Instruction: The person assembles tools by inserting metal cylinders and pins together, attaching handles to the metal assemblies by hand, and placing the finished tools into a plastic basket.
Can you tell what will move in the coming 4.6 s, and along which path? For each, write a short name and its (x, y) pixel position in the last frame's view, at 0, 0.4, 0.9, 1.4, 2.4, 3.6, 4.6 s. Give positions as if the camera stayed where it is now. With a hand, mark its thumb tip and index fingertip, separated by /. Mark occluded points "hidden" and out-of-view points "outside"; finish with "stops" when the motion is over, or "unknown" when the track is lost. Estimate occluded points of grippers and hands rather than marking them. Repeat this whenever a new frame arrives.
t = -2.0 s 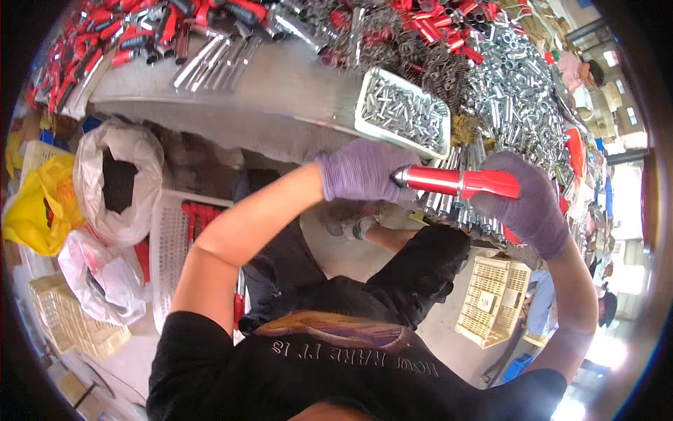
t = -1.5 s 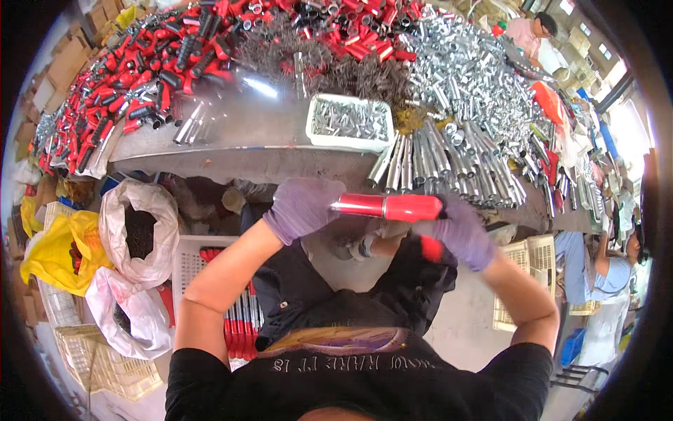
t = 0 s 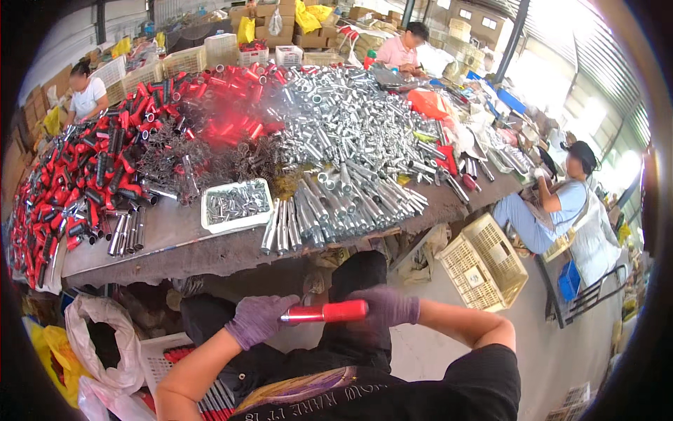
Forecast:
red-handled metal tool: (301, 314) (285, 256) (257, 248) (258, 234) (258, 243) (265, 244) (256, 250)
small steel plunger: hidden hidden hidden (265, 195) (276, 210) hidden hidden
steel nozzle cap: hidden hidden hidden hidden (285, 140) (279, 215) (270, 224)
left hand: (297, 323)/(293, 303) (246, 243)/(242, 228) (268, 247)/(265, 237) (264, 236)/(271, 232) (270, 245)/(266, 246) (277, 251)/(273, 244) (273, 254)/(269, 247)
right hand: (351, 315)/(342, 300) (324, 312)/(317, 286) (301, 140)/(298, 139) (265, 187)/(261, 183) (278, 146)/(281, 135) (277, 226)/(275, 209) (262, 249)/(258, 223)

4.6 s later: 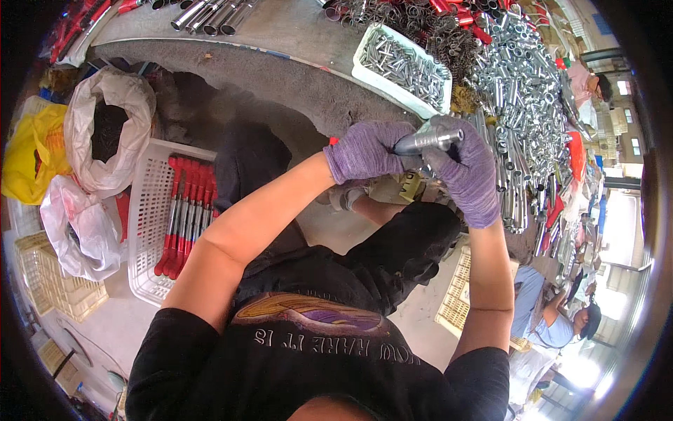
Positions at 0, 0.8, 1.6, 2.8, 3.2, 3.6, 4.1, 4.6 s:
red-handled metal tool: (402, 146) (359, 216) (358, 191) hidden (356, 212) (310, 199) (203, 198) (223, 224)
steel nozzle cap: (446, 138) (337, 192) hidden hidden (338, 177) (231, 126) hidden hidden
left hand: (415, 166)/(414, 152) (368, 214)/(367, 222) (351, 192)/(348, 186) (349, 235)/(351, 232) (329, 154)/(337, 153) (214, 113)/(232, 109) (211, 209)/(197, 191) (223, 186)/(219, 175)
right hand: (422, 159)/(432, 122) (365, 235)/(372, 216) (367, 207)/(373, 194) (347, 212)/(350, 201) (367, 258)/(367, 242) (370, 224)/(354, 234) (245, 218)/(247, 215) (307, 236)/(304, 224)

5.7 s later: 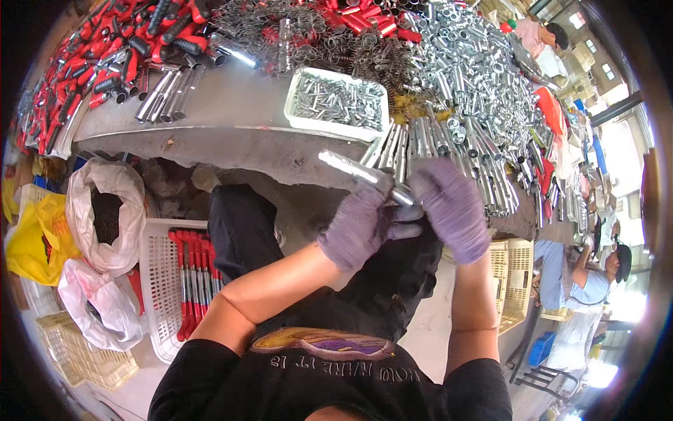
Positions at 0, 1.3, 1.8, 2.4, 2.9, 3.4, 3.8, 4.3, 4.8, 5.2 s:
stepped steel tube with holes: (366, 176) (318, 124) (345, 86) (333, 87) (342, 98) (282, 103) (263, 75) (261, 85) (244, 107) (179, 156)
short steel cylinder: hidden (458, 73) (383, 106) (405, 95) (365, 164) (421, 154) (390, 128) (347, 96) (249, 80) (168, 113)
wire coil spring: hidden hidden (376, 91) (393, 78) (382, 103) (410, 131) hidden hidden hidden hidden
left hand: (387, 177)/(409, 185) (325, 140)/(319, 125) (365, 107)/(350, 92) (354, 111)/(343, 99) (374, 128)/(356, 104) (295, 104)/(275, 89) (258, 95)/(243, 93) (260, 108)/(247, 108) (253, 111)/(243, 96) (167, 146)/(178, 137)
right hand: (420, 176)/(421, 150) (429, 64)/(433, 72) (387, 87)/(389, 115) (416, 86)/(408, 95) (398, 109)/(375, 113) (422, 121)/(408, 127) (457, 101)/(449, 98) (354, 84)/(347, 71) (238, 66)/(236, 55) (210, 74)/(201, 74)

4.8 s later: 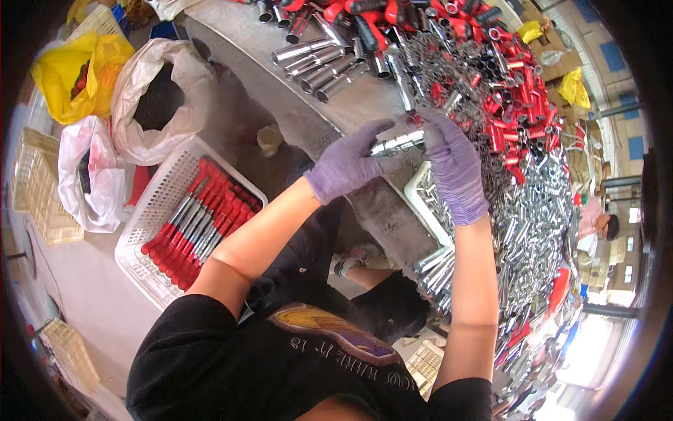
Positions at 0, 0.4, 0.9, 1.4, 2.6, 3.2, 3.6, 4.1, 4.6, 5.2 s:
stepped steel tube with holes: (384, 147) (297, 139) (330, 185) (409, 287) (411, 307) (386, 305) (389, 304) (397, 303) (386, 302) (375, 269)
short steel cylinder: (413, 138) (316, 90) (359, 150) hidden hidden hidden hidden hidden hidden hidden
slotted chrome tube: (343, 82) (326, 76) (435, 128) (448, 266) (441, 288) (449, 285) (428, 296) (415, 296) (406, 291) (401, 255)
left hand: (393, 161)/(388, 134) (296, 123)/(305, 116) (329, 173)/(331, 178) (429, 260)/(433, 275) (425, 298)/(414, 304) (403, 279)/(405, 296) (399, 288)/(384, 294) (402, 307)/(396, 305) (403, 306)/(407, 281) (388, 276)/(388, 262)
right hand: (425, 129)/(425, 111) (363, 76)/(354, 67) (467, 105)/(465, 88) (487, 224)/(474, 222) (477, 256)/(461, 252) (499, 251)/(483, 249) (460, 278)/(471, 262) (442, 267)/(433, 264) (430, 262)/(434, 259) (448, 201)/(444, 193)

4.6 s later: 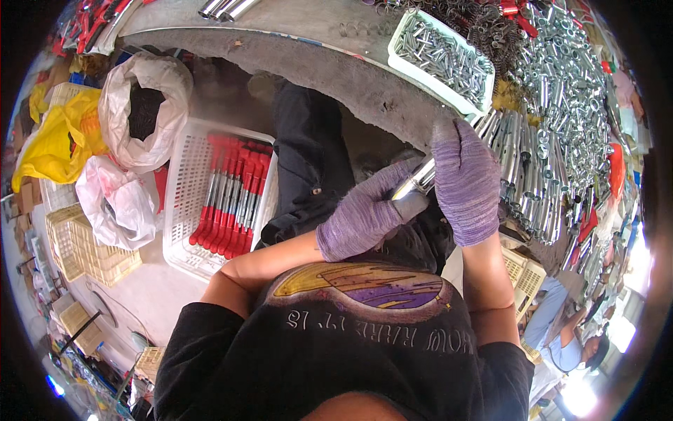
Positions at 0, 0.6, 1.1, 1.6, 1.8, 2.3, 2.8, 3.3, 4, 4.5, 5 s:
stepped steel tube with holes: (402, 197) (378, 161) (371, 151) (390, 152) (382, 150) (393, 168) (381, 200) (393, 212) (376, 238) (388, 179) (338, 172)
slotted chrome tube: (423, 177) (404, 133) (396, 125) (416, 122) (408, 122) (411, 169) (404, 202) (418, 217) (436, 246) (428, 180) (358, 126)
left hand: (424, 196)/(426, 165) (391, 161)/(397, 150) (387, 154)/(390, 148) (411, 160)/(412, 135) (392, 165)/(390, 129) (408, 187)/(410, 144) (398, 225)/(387, 190) (397, 246)/(392, 201) (396, 286)/(388, 225) (400, 213)/(411, 166) (357, 155)/(362, 133)
right hand: (438, 127)/(447, 127) (452, 65)/(443, 58) (460, 75)/(455, 64) (416, 162)/(425, 146) (410, 163)/(421, 152) (418, 175)/(427, 159) (409, 227)/(414, 201) (428, 244)/(443, 216) (456, 270)/(474, 231) (454, 201)/(459, 158) (523, 22)/(520, 14)

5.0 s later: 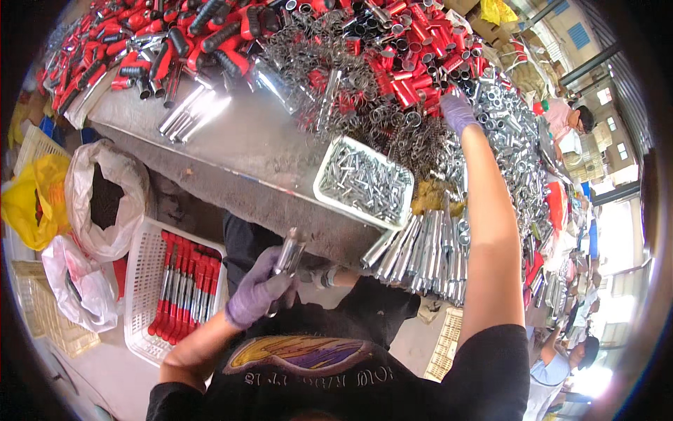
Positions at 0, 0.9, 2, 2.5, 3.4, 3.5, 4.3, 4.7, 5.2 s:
stepped steel tube with holes: (277, 295) hidden (329, 206) stops
red metal sleeve: hidden (366, 215) (357, 188) stops
left hand: (290, 282)/(294, 259) (364, 241)/(365, 207) (345, 218)/(342, 204) (343, 217)/(341, 198) (343, 216)/(342, 199) (343, 216)/(342, 199) stops
right hand: (444, 107)/(441, 99) (422, 154)/(414, 141) (439, 152)/(445, 152) (422, 133)/(425, 131) (444, 147)/(451, 126) (445, 148)/(450, 127) (466, 153)/(474, 165) (462, 155)/(465, 163) (462, 163)/(462, 164)

